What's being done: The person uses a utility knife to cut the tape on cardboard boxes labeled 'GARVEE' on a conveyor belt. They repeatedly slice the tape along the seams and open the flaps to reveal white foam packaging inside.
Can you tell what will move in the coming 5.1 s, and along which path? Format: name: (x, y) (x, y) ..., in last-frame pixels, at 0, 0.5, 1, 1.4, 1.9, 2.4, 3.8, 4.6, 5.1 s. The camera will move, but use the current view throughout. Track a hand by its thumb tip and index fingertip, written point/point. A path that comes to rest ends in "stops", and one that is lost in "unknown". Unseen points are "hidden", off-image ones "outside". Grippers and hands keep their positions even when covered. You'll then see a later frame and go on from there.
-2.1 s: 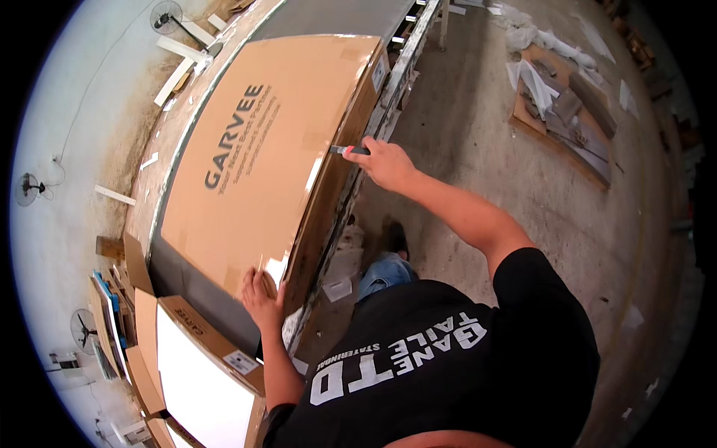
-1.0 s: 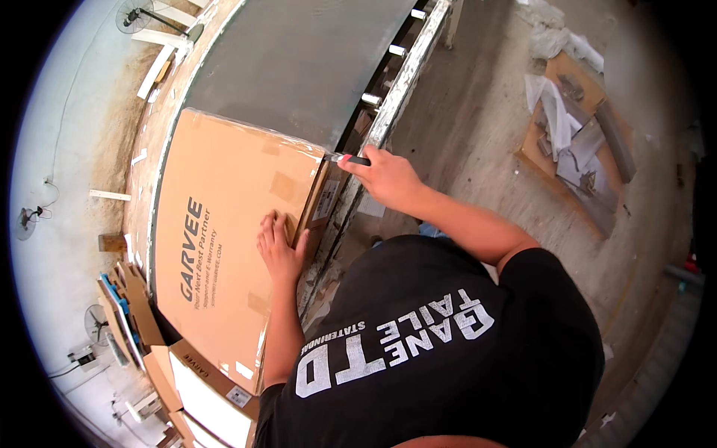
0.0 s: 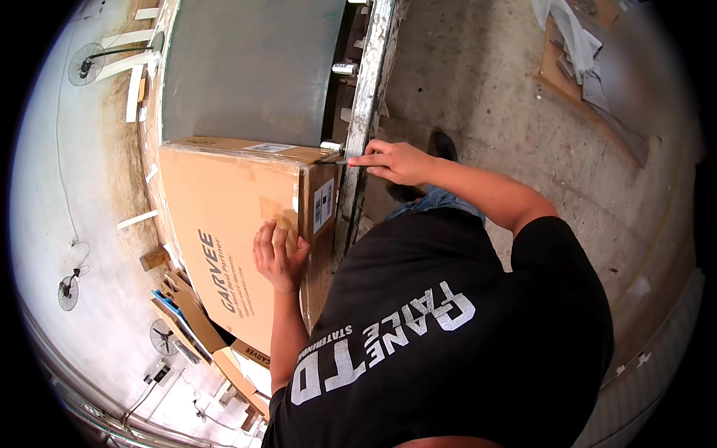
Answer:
red and black utility knife: (354, 162) (400, 151) (167, 133) (164, 143) (168, 142) (250, 125) (327, 158) (366, 155) (343, 165)
GARVEE cardboard box: (241, 235) (241, 235) (241, 235) (241, 235) (241, 235) (241, 235) (242, 250) (229, 251) (249, 196)
left hand: (294, 239)/(285, 230) (304, 233)/(294, 223) (312, 232)/(303, 220) (313, 238)/(306, 221) (311, 233)/(304, 219) (312, 229)/(298, 223) (282, 236)/(261, 215) (109, 309)/(107, 312) (138, 212)/(131, 218)
right hand: (372, 172)/(349, 163) (418, 161)/(394, 151) (173, 128)/(175, 132) (168, 142)/(171, 142) (175, 136)/(182, 137) (249, 144)/(258, 142) (354, 174)/(326, 159) (384, 167)/(362, 145) (354, 187)/(346, 154)

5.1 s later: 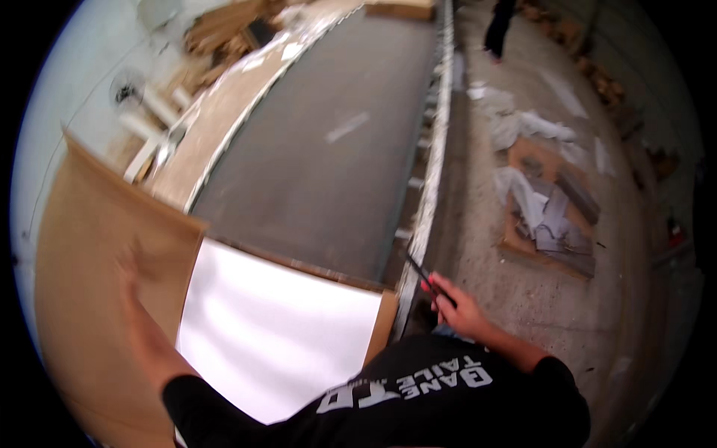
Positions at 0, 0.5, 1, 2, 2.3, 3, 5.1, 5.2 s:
red and black utility knife: (431, 284) (468, 252) (514, 171) (503, 72) (490, 47) (454, 13) outside outside
GARVEE cardboard box: (252, 325) (270, 320) (285, 154) stops
left hand: (128, 265)/(114, 265) (210, 223)/(201, 218) (407, 161)/(401, 159) (456, 51)/(456, 53) (439, 42)/(440, 44) (416, 4)/(415, 6) outside/(367, 0) outside
right hand: (440, 300)/(434, 276) (477, 267)/(474, 247) (516, 179)/(510, 170) (504, 74)/(501, 73) (491, 50)/(489, 47) (456, 15)/(454, 13) outside outside

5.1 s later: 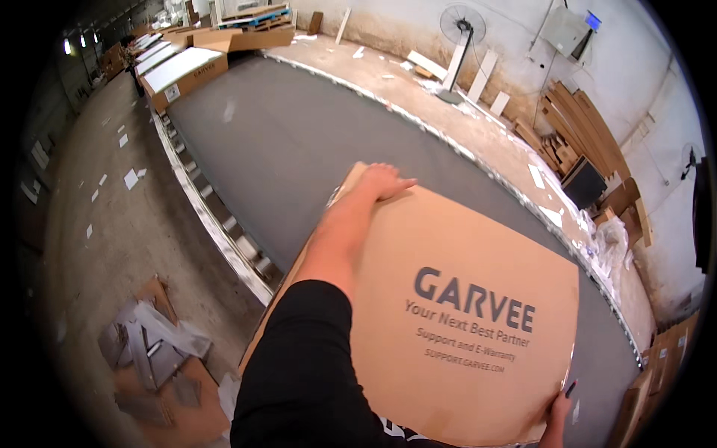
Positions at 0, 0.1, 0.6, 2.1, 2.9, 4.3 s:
red and black utility knife: (569, 391) (553, 348) (441, 310) (308, 170) (196, 67) (163, 95)
GARVEE cardboard box: (448, 314) (416, 288) (304, 227) (190, 108) (133, 80) (133, 80)
left hand: (409, 184)/(391, 177) (331, 170)/(316, 158) (186, 298)/(169, 298) (176, 130)/(162, 134) (160, 84)/(161, 85) (182, 70)/(183, 74)
right hand: (560, 389)/(559, 393) (544, 358)/(542, 360) (437, 320)/(434, 316) (294, 168)/(298, 170) (192, 64)/(204, 62) (166, 94)/(162, 95)

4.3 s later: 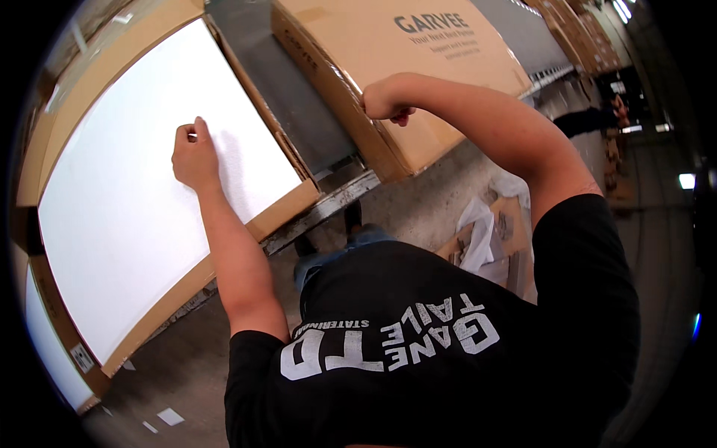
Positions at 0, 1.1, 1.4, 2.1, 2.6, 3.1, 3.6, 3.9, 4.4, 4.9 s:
red and black utility knife: (394, 116) (399, 223) (396, 224) (391, 222) (396, 221) (416, 221) (420, 225) (469, 172) (416, 196) (412, 207)
left hand: (198, 120)/(198, 131) (349, 164)/(343, 163) (347, 171)/(341, 167) (311, 170)/(304, 169) (314, 171)/(307, 169) (313, 172)/(307, 170) (321, 173)/(320, 172) (325, 173)/(320, 171) (328, 196)/(324, 193) (425, 173)/(432, 172)
right hand: (384, 111)/(392, 118) (407, 215)/(395, 205) (403, 217)/(391, 208) (398, 215)/(387, 205) (403, 212)/(391, 202) (423, 212)/(413, 204) (434, 219)/(420, 203) (473, 177)/(470, 164) (424, 194)/(420, 173) (410, 220)/(410, 193)

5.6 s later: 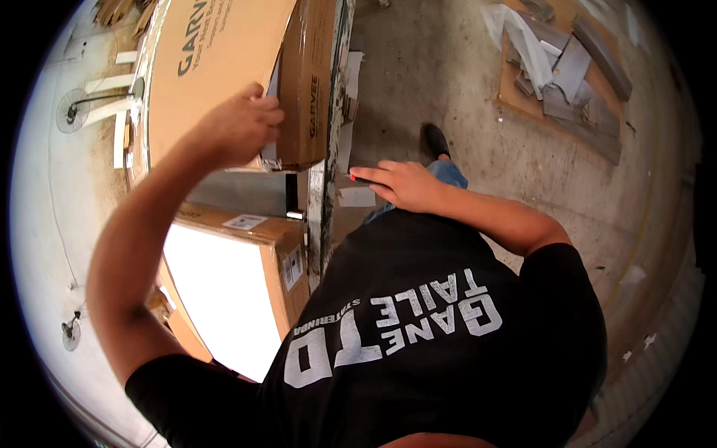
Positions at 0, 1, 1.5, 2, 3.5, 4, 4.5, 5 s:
red and black utility knife: (361, 178) (334, 19) outside outside outside outside outside outside
GARVEE cardboard box: (235, 73) (246, 12) (247, 11) outside stops
left hand: (264, 139)/(263, 140) (300, 106)/(286, 103) (317, 59)/(303, 53) outside outside outside outside outside
right hand: (373, 185)/(352, 168) (351, 30)/(330, 22) outside outside outside outside outside outside

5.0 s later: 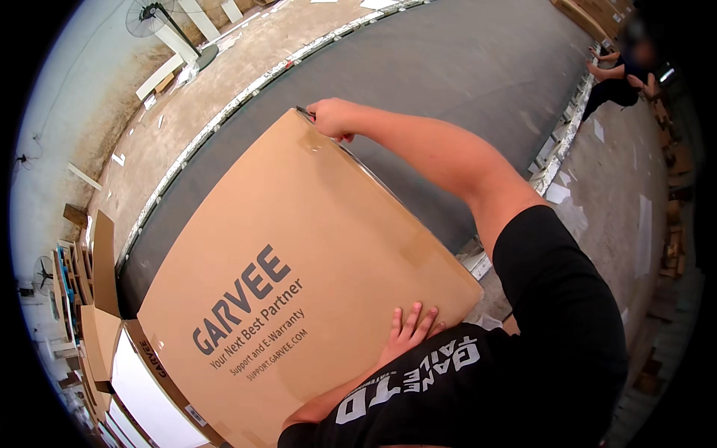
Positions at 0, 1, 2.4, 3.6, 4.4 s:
red and black utility knife: (310, 115) (474, 247) (476, 300) (514, 322) (553, 308)
GARVEE cardboard box: (303, 286) (303, 286) (303, 286) (279, 239) (397, 247)
left hand: (434, 342)/(440, 320) (411, 336)/(429, 313) (413, 327)/(435, 299) (134, 33)/(120, 27) (519, 101)/(515, 76)
right hand: (328, 127)/(317, 126) (468, 248)/(469, 255) (475, 316)/(476, 302) (505, 334)/(519, 315) (546, 316)/(554, 305)

